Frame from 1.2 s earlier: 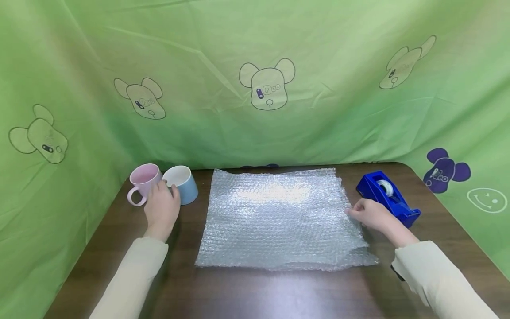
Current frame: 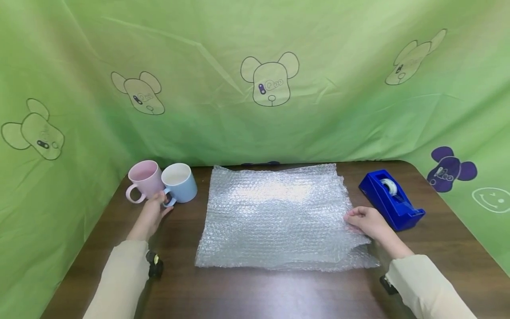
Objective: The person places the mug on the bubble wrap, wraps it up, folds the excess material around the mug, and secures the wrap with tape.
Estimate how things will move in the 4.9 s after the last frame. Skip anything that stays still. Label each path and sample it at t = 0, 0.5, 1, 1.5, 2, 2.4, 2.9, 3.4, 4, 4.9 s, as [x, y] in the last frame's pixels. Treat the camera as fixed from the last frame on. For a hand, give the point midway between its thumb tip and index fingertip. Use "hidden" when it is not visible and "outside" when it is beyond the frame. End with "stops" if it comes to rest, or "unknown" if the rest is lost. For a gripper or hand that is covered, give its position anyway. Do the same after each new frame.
light blue mug: [179, 183] [187, 179] [214, 176] [255, 189] [273, 199] [275, 202] [276, 202] stops
left hand: [168, 197] [176, 191] [200, 193] [243, 202] [263, 208] [265, 215] [266, 215] [268, 215] [268, 214] [216, 209]
right hand: [353, 220] [353, 220] [353, 220] [353, 220] [353, 218] [353, 218] [353, 218] [352, 218] [355, 216] [339, 198]

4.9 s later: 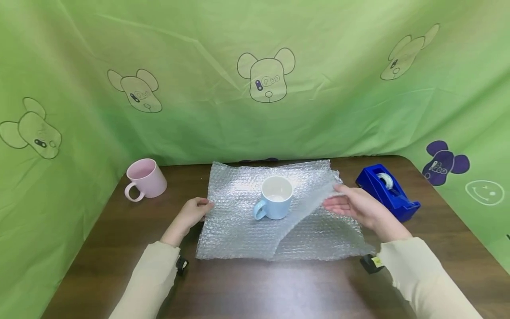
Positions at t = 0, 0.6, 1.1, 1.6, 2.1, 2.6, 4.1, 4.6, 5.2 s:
clear bubble wrap sheet: [273, 213] [265, 212] [265, 211] [262, 210] [263, 211] [269, 211] [268, 210] [270, 210] [272, 208]
left hand: [215, 204] [213, 204] [216, 203] [224, 193] [251, 190] [272, 198] [272, 186] stops
right hand: [335, 192] [293, 193] [287, 205] [289, 209] [289, 209] [288, 208] [287, 208] [288, 207] [302, 179]

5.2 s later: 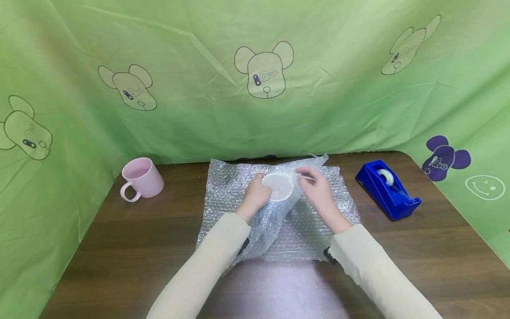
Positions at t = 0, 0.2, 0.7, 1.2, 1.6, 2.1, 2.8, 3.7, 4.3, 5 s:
right hand: [302, 177] [319, 177] [315, 173] [305, 169] [301, 170] [294, 168] [286, 172] stops

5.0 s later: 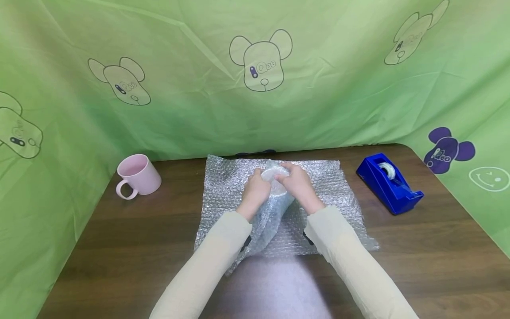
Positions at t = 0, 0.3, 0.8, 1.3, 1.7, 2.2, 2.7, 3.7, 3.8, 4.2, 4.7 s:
left hand: [271, 175] [271, 176] [270, 176] [268, 173] [253, 188] [250, 222] [253, 217] [262, 211] [265, 208] [268, 194] [271, 191]

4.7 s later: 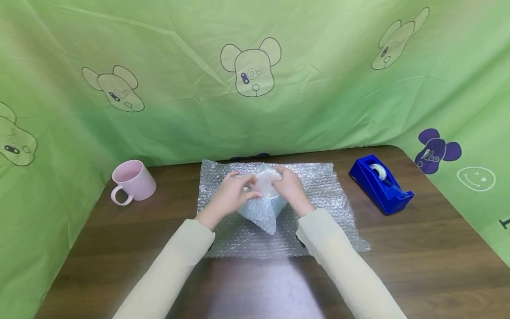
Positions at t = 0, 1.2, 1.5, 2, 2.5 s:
left hand: [264, 194] [274, 177] stops

